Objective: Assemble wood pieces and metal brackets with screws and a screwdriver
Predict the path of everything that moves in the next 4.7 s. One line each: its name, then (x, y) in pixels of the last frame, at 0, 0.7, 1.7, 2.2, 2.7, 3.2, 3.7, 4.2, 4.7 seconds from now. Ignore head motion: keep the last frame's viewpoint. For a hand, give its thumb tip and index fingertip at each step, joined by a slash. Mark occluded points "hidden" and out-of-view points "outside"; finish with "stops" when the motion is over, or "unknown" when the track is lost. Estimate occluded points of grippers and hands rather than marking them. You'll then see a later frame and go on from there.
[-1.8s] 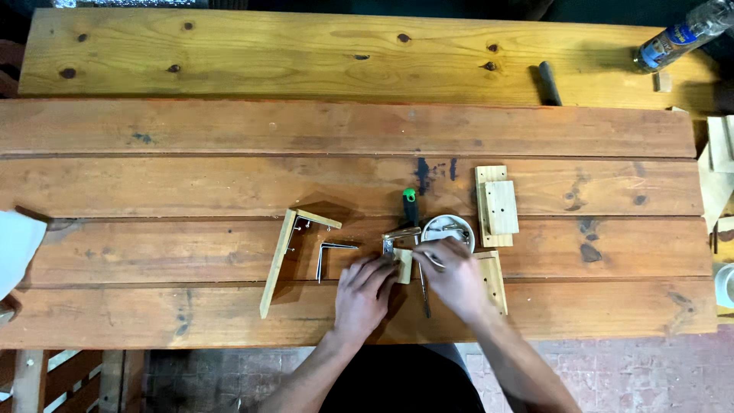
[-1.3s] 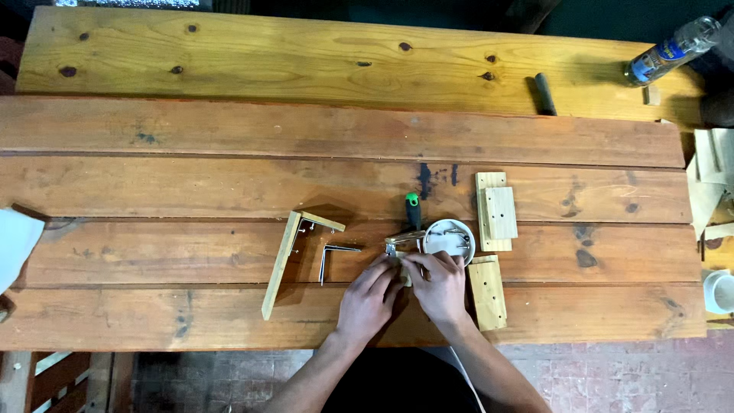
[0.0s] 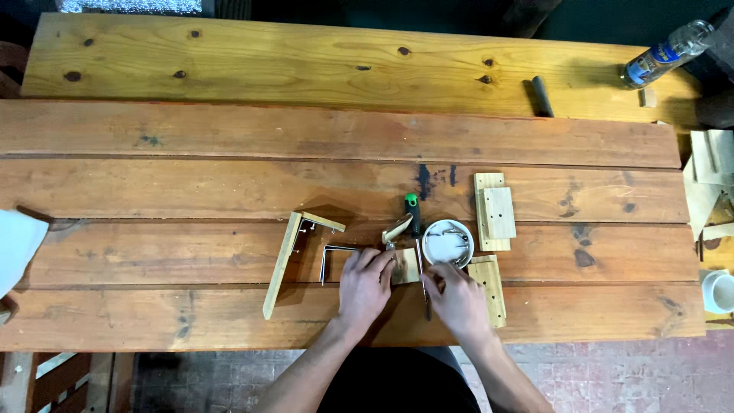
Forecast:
green and black screwdriver: (417, 239) (482, 256) (451, 275) (440, 267) (449, 267) (440, 272) (439, 278) (437, 273) (432, 266)
right hand: (428, 275)/(427, 274) (427, 275)/(433, 267) (410, 265)/(413, 265) (411, 257)/(407, 256) (412, 263)/(407, 260) (408, 263)/(404, 264) (405, 268)/(405, 265) (408, 260)/(399, 262) (402, 259)/(398, 259)

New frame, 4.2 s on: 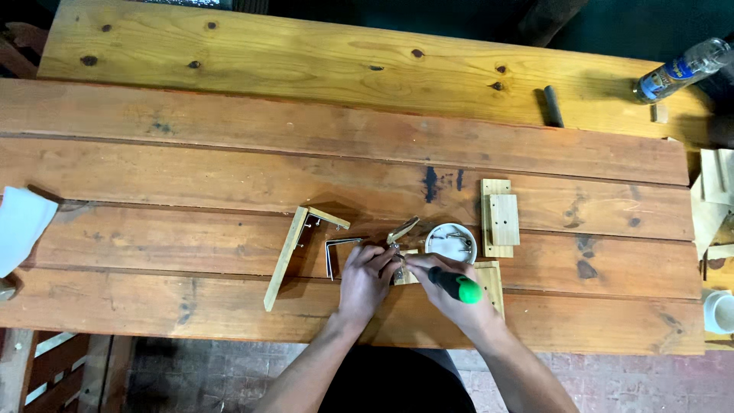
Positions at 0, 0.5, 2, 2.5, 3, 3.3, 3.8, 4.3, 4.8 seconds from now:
green and black screwdriver: (440, 276) (436, 270) (435, 251) (422, 242) stops
right hand: (412, 262)/(404, 264) (407, 261)/(402, 260) (398, 252)/(411, 253) (422, 276)/(430, 275) (403, 281)/(409, 269) (396, 281)/(403, 270) (400, 284)/(404, 274) stops

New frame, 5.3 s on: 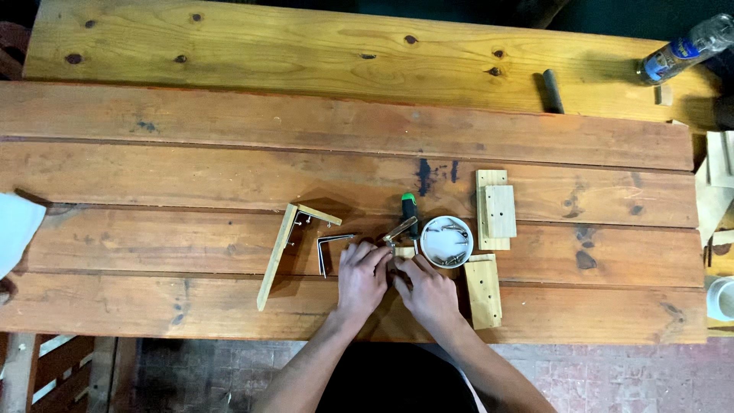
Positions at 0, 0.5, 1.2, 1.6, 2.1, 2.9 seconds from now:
wood piece with metal bracket: (399, 229) (400, 230) (400, 229) (405, 243) (423, 259) (357, 260)
small wood block: (404, 255) (405, 255) (405, 265) (405, 267) (405, 276) (313, 270)
left hand: (390, 254)/(391, 253) (392, 254)/(389, 253) (388, 264)/(382, 257) (390, 264)/(381, 259) (393, 268)/(384, 268) (306, 280)/(303, 266)
right hand: (395, 280)/(399, 269) (398, 278)/(401, 270) (404, 249)/(419, 208) (399, 248)/(396, 235) (415, 265)/(422, 256) (378, 270)/(372, 254)

